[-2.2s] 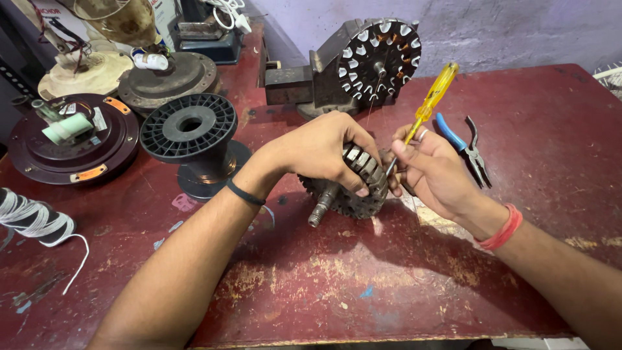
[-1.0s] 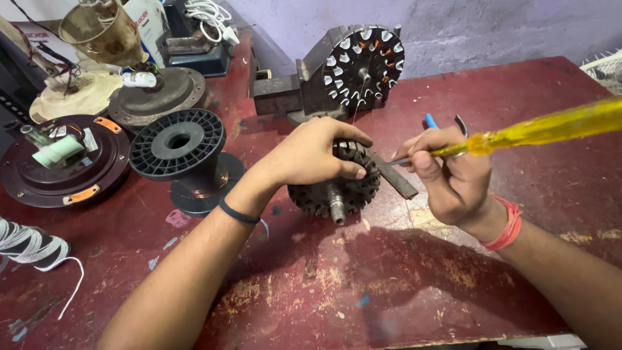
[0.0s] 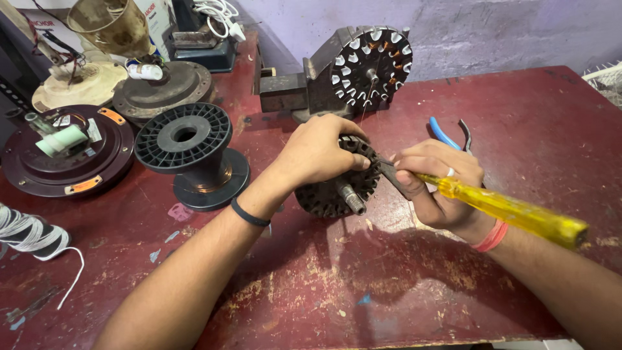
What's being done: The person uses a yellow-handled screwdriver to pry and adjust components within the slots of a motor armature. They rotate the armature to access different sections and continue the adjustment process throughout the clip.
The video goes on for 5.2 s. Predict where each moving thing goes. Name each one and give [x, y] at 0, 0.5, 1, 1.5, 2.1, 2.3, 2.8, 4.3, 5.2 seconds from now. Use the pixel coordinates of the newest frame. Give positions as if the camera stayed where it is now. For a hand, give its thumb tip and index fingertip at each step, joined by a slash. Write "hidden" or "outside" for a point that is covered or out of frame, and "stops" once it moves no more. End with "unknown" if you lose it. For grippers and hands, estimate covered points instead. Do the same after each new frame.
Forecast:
slotted metal motor armature with shaft: [339, 180] [339, 181] [334, 180] [335, 181] [362, 184] [361, 185] [368, 184] [370, 182] [374, 182]
yellow-handled screwdriver: [462, 192] [439, 186] [481, 172] [496, 133] [498, 122] [461, 124] [437, 130] [432, 121] [436, 116]
left hand: [365, 166]/[363, 142] [364, 166]/[363, 143] [362, 172]/[367, 144] [337, 189]/[351, 168] [357, 188]/[369, 160] [361, 197]/[363, 165] [375, 185]/[371, 165] [381, 182]/[372, 163] [383, 185]/[372, 164]
right hand: [395, 169]/[399, 167] [383, 169]/[386, 164] [405, 163]/[405, 164] [435, 139]/[423, 144] [453, 124]/[437, 134] [434, 127]/[420, 136] [422, 131]/[407, 138] [417, 123]/[406, 135] [418, 118]/[409, 134]

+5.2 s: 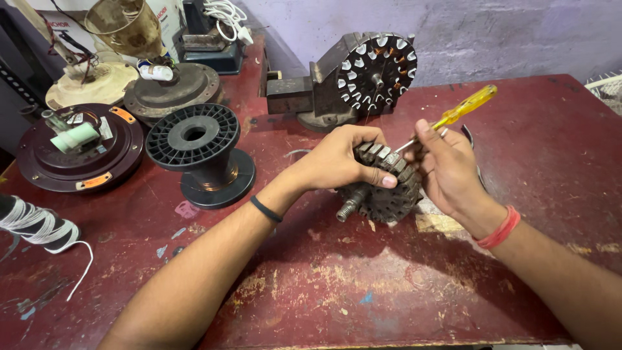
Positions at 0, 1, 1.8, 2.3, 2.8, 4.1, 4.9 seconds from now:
yellow-handled screwdriver: [445, 120] [442, 119] [448, 118] [445, 120] [449, 117] [493, 154] [514, 111]
left hand: [392, 186]/[381, 166] [391, 186]/[382, 165] [391, 185]/[382, 165] [392, 185]/[382, 165] [393, 184]/[380, 165] [398, 177]/[381, 150] [400, 174]/[380, 146]
right hand: [428, 122]/[418, 138] [424, 124]/[413, 140] [426, 124]/[416, 139] [426, 125]/[416, 140] [428, 121]/[419, 136] [423, 153]/[429, 146] [440, 136]/[435, 142]

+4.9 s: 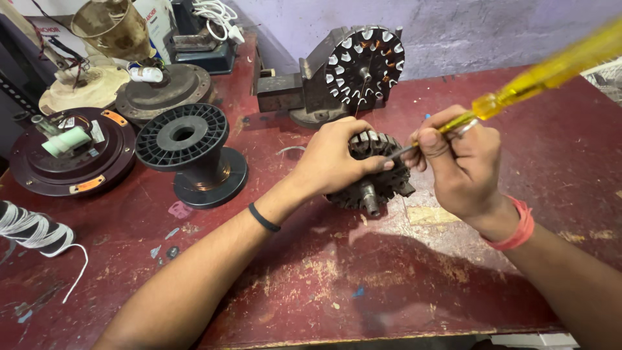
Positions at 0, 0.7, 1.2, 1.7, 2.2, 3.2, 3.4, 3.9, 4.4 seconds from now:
yellow-handled screwdriver: [496, 101] [493, 134] [487, 136] [435, 102] [412, 174] stops
long-nose pliers with one blue handle: [428, 118] [428, 118] [428, 118] [428, 118] [454, 149] [452, 113] [465, 127] [419, 164] [431, 140]
left hand: [390, 168]/[370, 140] [391, 169]/[370, 144] [391, 168]/[370, 143] [374, 173]/[350, 155] [378, 168]/[355, 150] [375, 162]/[360, 143] [374, 161]/[359, 143] [377, 166]/[361, 146] [386, 154]/[381, 129]
right hand: [427, 128]/[423, 135] [422, 136]/[425, 135] [420, 137]/[422, 140] [431, 136]/[443, 145] [441, 155]/[439, 150] [454, 90]/[466, 84] [459, 112]/[473, 104] [410, 162]/[431, 152] [454, 123]/[500, 92]

